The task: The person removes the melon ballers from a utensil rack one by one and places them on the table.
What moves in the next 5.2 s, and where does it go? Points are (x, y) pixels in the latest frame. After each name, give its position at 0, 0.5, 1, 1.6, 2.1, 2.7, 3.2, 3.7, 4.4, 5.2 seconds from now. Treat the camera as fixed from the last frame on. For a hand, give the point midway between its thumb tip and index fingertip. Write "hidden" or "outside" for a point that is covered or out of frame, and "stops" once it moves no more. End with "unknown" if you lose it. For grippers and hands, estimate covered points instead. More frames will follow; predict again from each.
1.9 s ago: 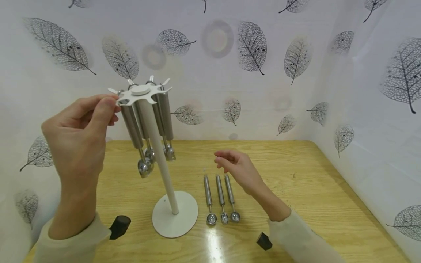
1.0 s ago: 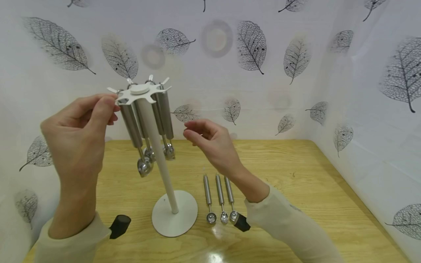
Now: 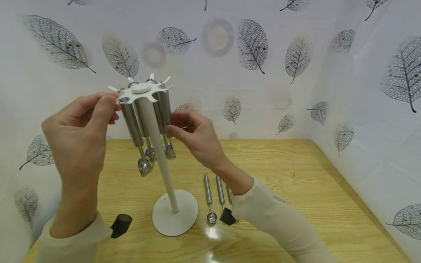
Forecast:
small steel melon baller: (167, 119) (182, 108) (210, 109) (240, 116) (255, 131) (257, 157) (252, 174) (247, 186) (242, 193) (240, 195)
right hand: (166, 124) (179, 116) (206, 114) (237, 117) (253, 130) (255, 155) (251, 172) (246, 181) (242, 189) (240, 190)

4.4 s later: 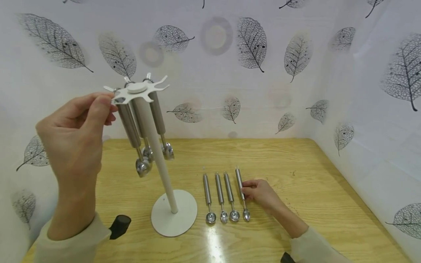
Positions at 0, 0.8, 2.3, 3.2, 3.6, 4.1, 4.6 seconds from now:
right hand: (241, 189) (239, 190) (240, 186) (225, 152) (204, 136) (186, 131) (176, 127)

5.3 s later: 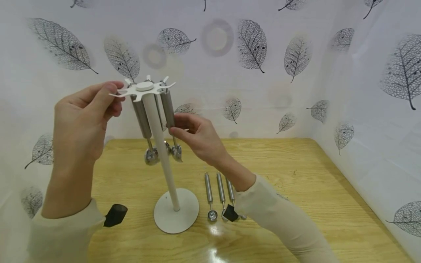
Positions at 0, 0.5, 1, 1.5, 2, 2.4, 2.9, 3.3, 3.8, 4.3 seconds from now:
large steel melon baller: (170, 122) (175, 118) (196, 109) (232, 111) (260, 121) (272, 134) (272, 153) (266, 169) (260, 183) (257, 186)
right hand: (169, 125) (173, 122) (192, 114) (228, 115) (257, 124) (270, 136) (268, 153) (263, 165) (256, 178) (253, 183)

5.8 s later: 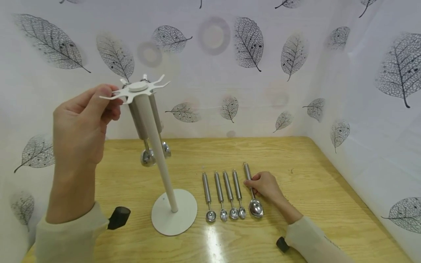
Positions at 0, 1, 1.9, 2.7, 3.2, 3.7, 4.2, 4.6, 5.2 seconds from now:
large steel melon baller: (157, 122) (157, 122) (157, 122) (157, 122) (157, 122) (163, 120) (167, 113) (189, 112) (230, 122)
right hand: (247, 185) (249, 170) (211, 142) (183, 131) (171, 126) (163, 126) (165, 120) (186, 119) (228, 128)

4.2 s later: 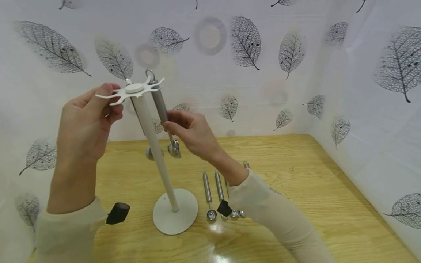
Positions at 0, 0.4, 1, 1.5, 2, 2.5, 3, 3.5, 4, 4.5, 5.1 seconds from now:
large steel melon baller: (162, 114) (184, 112) (224, 121) (244, 137) (259, 157) (264, 172) (263, 180) (263, 183) (262, 184) (261, 183) (256, 176)
right hand: (162, 121) (182, 119) (225, 127) (245, 141) (259, 158) (264, 171) (264, 180) (264, 182) (263, 184) (263, 183) (264, 173)

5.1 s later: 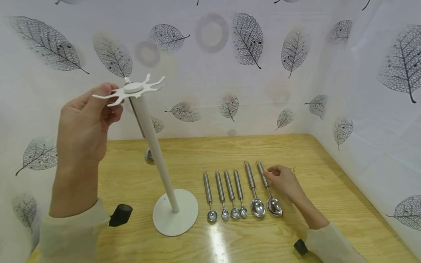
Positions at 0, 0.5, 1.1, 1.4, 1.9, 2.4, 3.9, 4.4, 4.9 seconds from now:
large steel melon baller: (140, 124) (140, 124) (140, 124) (140, 124) (140, 124) (139, 124) (195, 116) (218, 127) (246, 145)
right hand: (266, 173) (242, 160) (195, 138) (178, 131) (156, 124) (145, 128) (192, 122) (218, 133) (243, 147)

